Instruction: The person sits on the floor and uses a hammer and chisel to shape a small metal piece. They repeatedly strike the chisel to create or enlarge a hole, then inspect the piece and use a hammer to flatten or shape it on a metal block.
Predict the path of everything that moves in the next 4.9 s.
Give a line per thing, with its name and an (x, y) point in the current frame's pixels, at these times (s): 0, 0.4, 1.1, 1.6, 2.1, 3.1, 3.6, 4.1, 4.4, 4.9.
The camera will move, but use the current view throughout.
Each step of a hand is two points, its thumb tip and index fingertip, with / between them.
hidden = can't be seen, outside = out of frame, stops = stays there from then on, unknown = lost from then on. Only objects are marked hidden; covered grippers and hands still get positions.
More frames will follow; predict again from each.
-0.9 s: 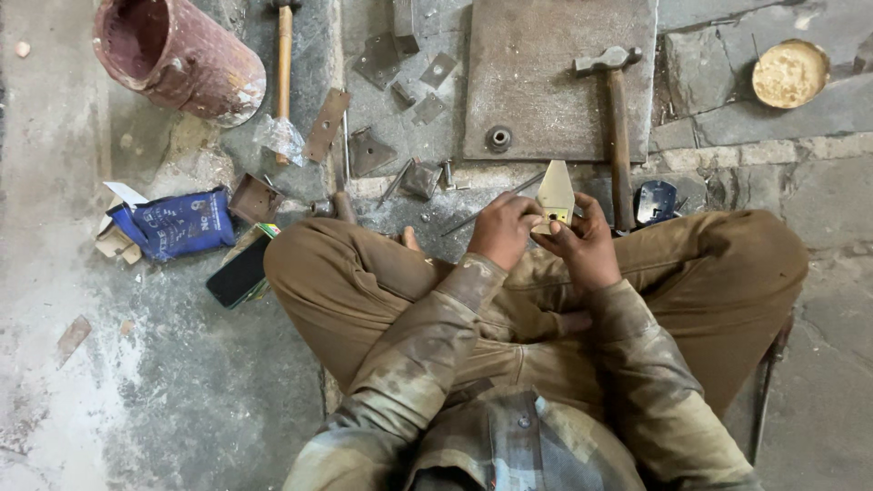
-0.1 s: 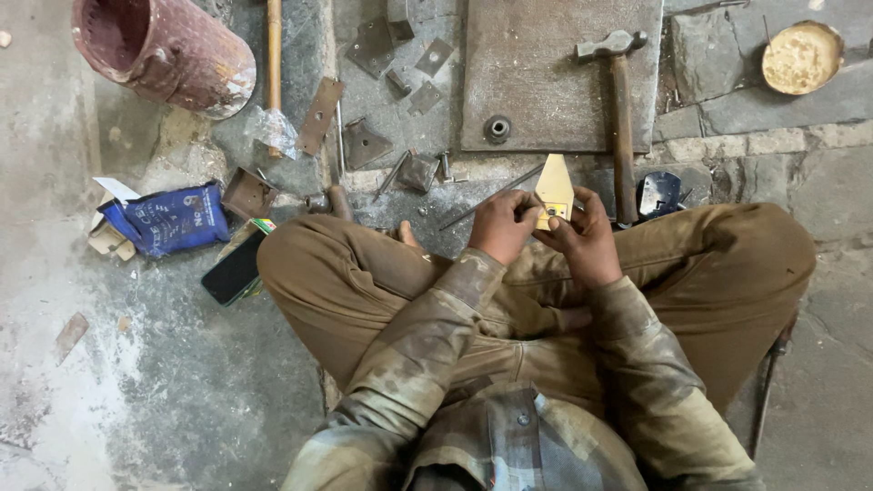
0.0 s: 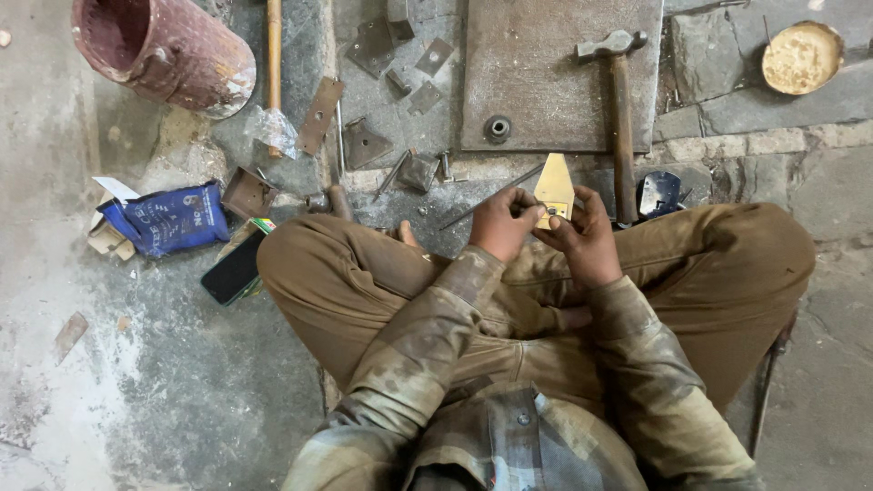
tapered brass plate with hole: (554, 192) (553, 196) (556, 193) (531, 212) (522, 211) (527, 221) (531, 227) (525, 227) (528, 228) (562, 235)
left hand: (540, 208)/(534, 208) (539, 210)/(529, 215) (563, 233)/(552, 223) (528, 196)/(524, 200) (519, 193)/(515, 206) (526, 200)/(523, 210) (530, 205)/(525, 217) (530, 205)/(528, 216) (531, 208)/(531, 223) (536, 245)/(540, 230)
right hand: (554, 219)/(567, 189) (553, 223)/(564, 192) (566, 214)/(565, 191) (550, 225)/(539, 207) (587, 247)/(584, 228) (550, 238)/(548, 226) (543, 243)/(535, 232) (542, 252)/(532, 242) (544, 253)/(535, 240) (569, 238)/(572, 227)

